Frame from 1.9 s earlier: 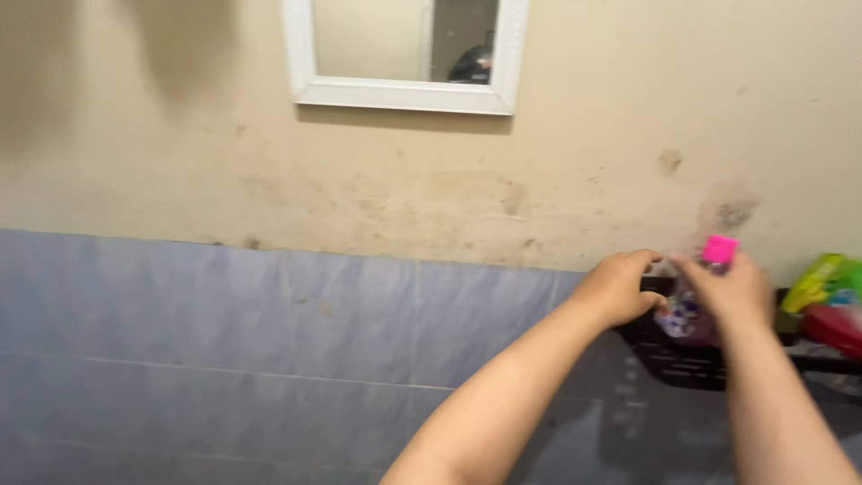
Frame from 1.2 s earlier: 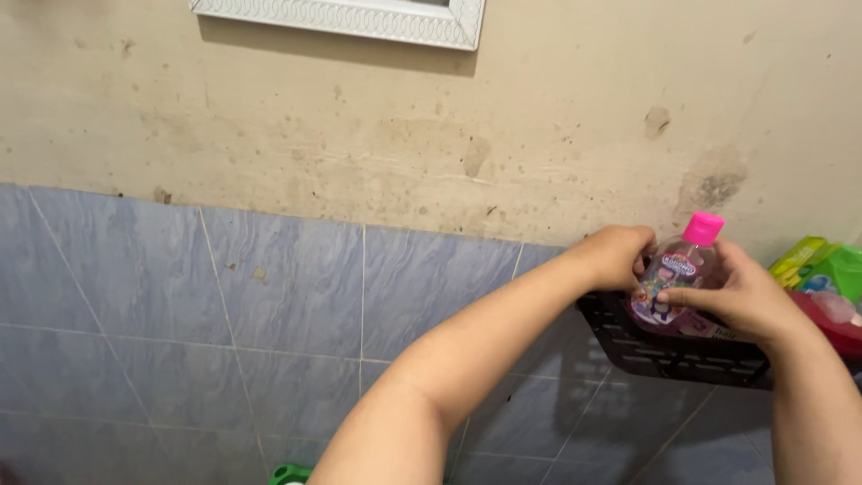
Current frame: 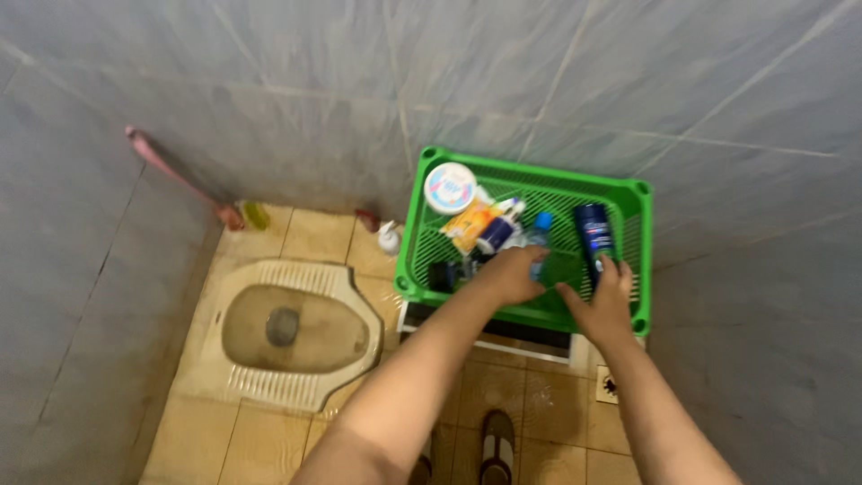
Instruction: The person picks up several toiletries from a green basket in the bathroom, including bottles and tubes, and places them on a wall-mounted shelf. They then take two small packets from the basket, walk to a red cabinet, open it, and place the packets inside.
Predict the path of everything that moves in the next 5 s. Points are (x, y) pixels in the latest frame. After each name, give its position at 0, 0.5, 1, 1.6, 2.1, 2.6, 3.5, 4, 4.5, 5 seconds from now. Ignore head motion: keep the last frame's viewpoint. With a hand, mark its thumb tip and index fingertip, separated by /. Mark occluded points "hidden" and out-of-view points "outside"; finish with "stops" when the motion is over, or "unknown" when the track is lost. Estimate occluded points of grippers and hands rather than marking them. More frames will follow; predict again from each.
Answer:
clear bottle with blue cap: (537, 247) (548, 255) (550, 245) (608, 180) hidden hidden hidden outside hidden hidden
left hand: (544, 290)/(549, 247) (539, 295)/(536, 254) (546, 287)/(529, 258) (583, 234)/(567, 191) unknown
right hand: (560, 288)/(607, 253) (581, 281)/(628, 253) (550, 264)/(558, 264) (608, 218)/(605, 181) unknown

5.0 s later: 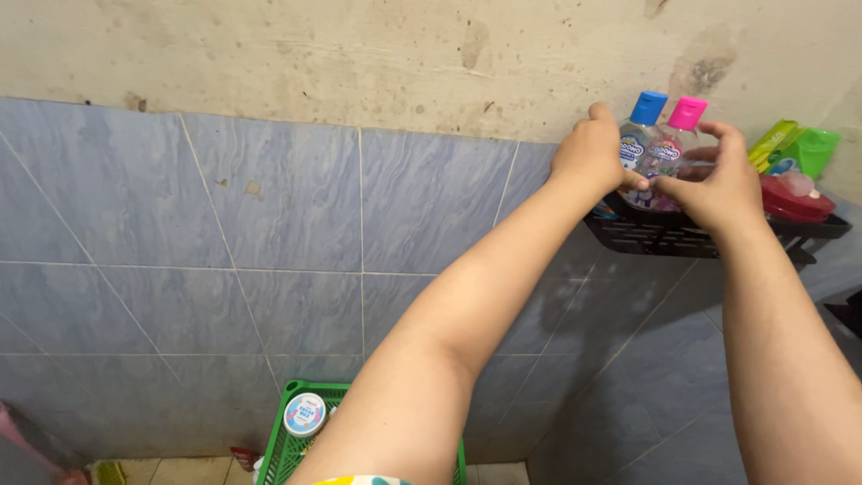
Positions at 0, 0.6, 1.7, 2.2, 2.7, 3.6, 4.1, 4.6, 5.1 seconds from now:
white and navy pump bottle: hidden hidden (360, 448) (371, 439) (362, 445) (65, 302) outside outside (49, 304)
left hand: (646, 190)/(596, 124) (479, 248)/(472, 222) outside/(333, 426) (347, 477)/(320, 420) (346, 455)/(318, 420) (73, 312)/(88, 260) outside (40, 356)/outside (83, 336)/(109, 297)
right hand: (659, 183)/(709, 126) (490, 266)/(521, 226) outside/(388, 448) (376, 438)/(385, 431) (380, 431)/(374, 432) (128, 276)/(116, 239) outside (8, 228)/(8, 220) (45, 207)/(102, 231)

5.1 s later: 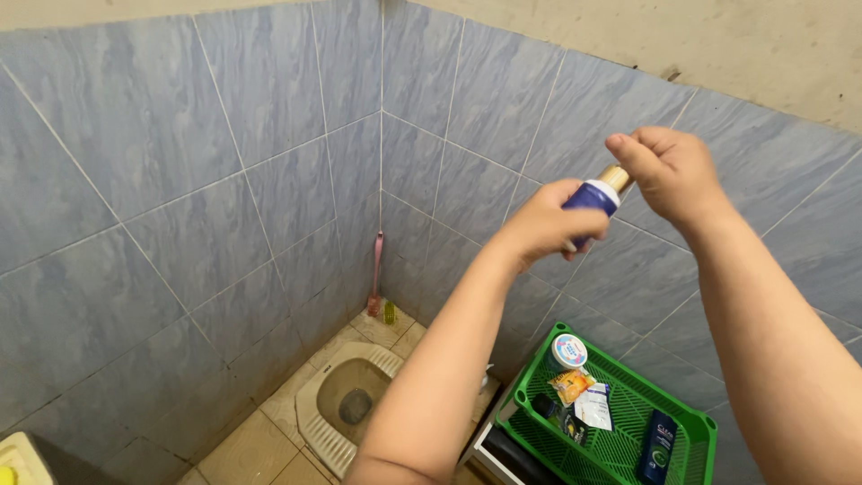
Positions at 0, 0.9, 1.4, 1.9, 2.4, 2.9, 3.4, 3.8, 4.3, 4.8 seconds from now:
white and navy pump bottle: (594, 202) (610, 199) (719, 197) outside outside outside outside outside outside outside
left hand: (598, 229)/(601, 212) (607, 234)/(592, 191) (715, 252)/(705, 172) outside outside outside outside outside outside outside
right hand: (616, 144)/(621, 169) (614, 157)/(623, 173) (758, 166)/(714, 175) outside outside outside outside outside outside outside

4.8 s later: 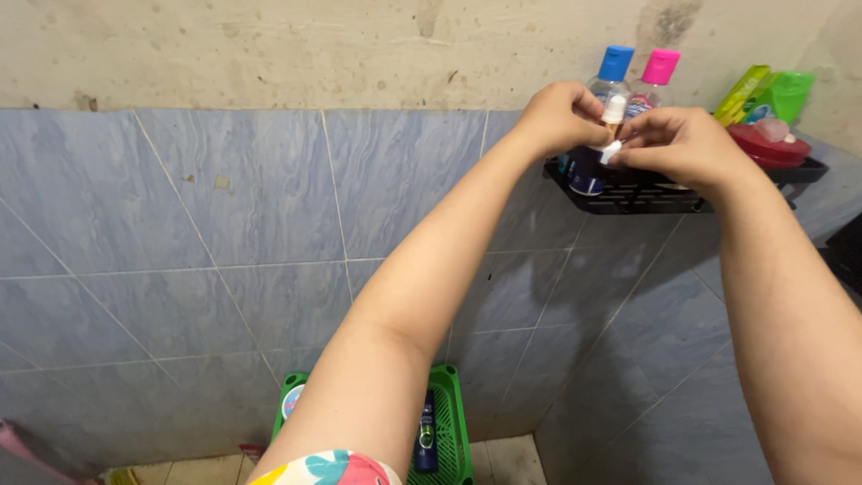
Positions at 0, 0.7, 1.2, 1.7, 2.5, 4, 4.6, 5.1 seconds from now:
black Garnier face wash tube: outside outside outside (330, 484) (295, 468) (197, 147) (267, 166) (462, 207)
left hand: (608, 139)/(598, 112) (465, 332)/(488, 299) outside/(381, 458) (377, 482)/(376, 451) (366, 484)/(361, 455) (356, 182)/(367, 170) (404, 157)/(410, 164) (523, 164)/(515, 158)
right hand: (622, 157)/(619, 140) (534, 282)/(541, 257) (395, 458)/(416, 416) (390, 484)/(396, 454) (385, 432)/(391, 419) (381, 158)/(393, 157) (426, 161)/(427, 151) (548, 156)/(539, 164)

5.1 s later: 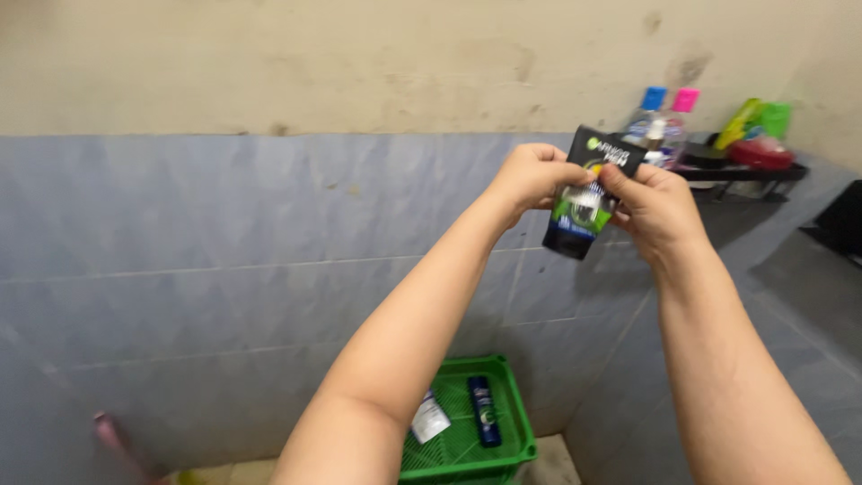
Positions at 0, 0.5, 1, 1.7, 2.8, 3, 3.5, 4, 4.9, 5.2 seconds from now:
white and navy pump bottle: (652, 145) (652, 145) (638, 168) (634, 160) hidden hidden hidden hidden (650, 152) (650, 152)
black Garnier face wash tube: (590, 191) (709, 150) (693, 134) (691, 149) hidden hidden hidden hidden (702, 137) (702, 137)
navy Clear shampoo bottle: (485, 411) (485, 411) (485, 411) (485, 411) (485, 411) (485, 411) (503, 414) (468, 415) (612, 219) (717, 147)
left hand: (590, 174)/(580, 170) (705, 118)/(696, 107) (640, 142)/(638, 130) (638, 160)/(624, 140) (474, 353)/(476, 337) (448, 434)/(452, 414) outside/(432, 453) (441, 451)/(436, 443) (587, 269)/(593, 220) (667, 195)/(681, 147)
right hand: (609, 167)/(600, 174) (692, 162)/(695, 148) (675, 147)/(689, 126) (673, 172)/(706, 140) (487, 377)/(495, 338) (466, 457)/(475, 411) (485, 461)/(494, 436) (464, 462)/(462, 418) (575, 280)/(620, 212) (687, 207)/(722, 128)

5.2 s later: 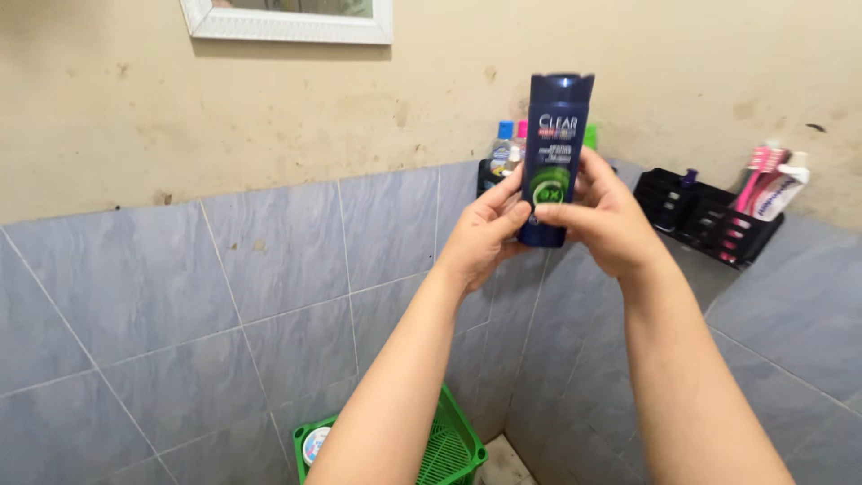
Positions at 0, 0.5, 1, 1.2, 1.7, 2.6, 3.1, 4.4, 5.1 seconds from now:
navy Clear shampoo bottle: (554, 160) (577, 157) (557, 193) (582, 179) (572, 145) (538, 166) (537, 164) hidden hidden
white and blue sachet: (362, 462) (362, 462) (362, 462) (362, 462) (362, 462) (362, 462) (362, 462) (362, 462) (345, 460)
left hand: (528, 202)/(529, 163) (556, 226)/(550, 152) (542, 247)/(541, 183) (563, 230)/(558, 179) (525, 199)/(522, 190) (521, 201)/(520, 191) (510, 226)/(521, 191) outside outside/(326, 484)
right hand: (544, 209)/(553, 146) (572, 154)/(609, 103) (557, 189)/(589, 154) (572, 185)/(588, 153) (559, 156)/(626, 125) (535, 187)/(560, 122) (534, 185)/(583, 151) outside/(383, 471) outside/(350, 457)

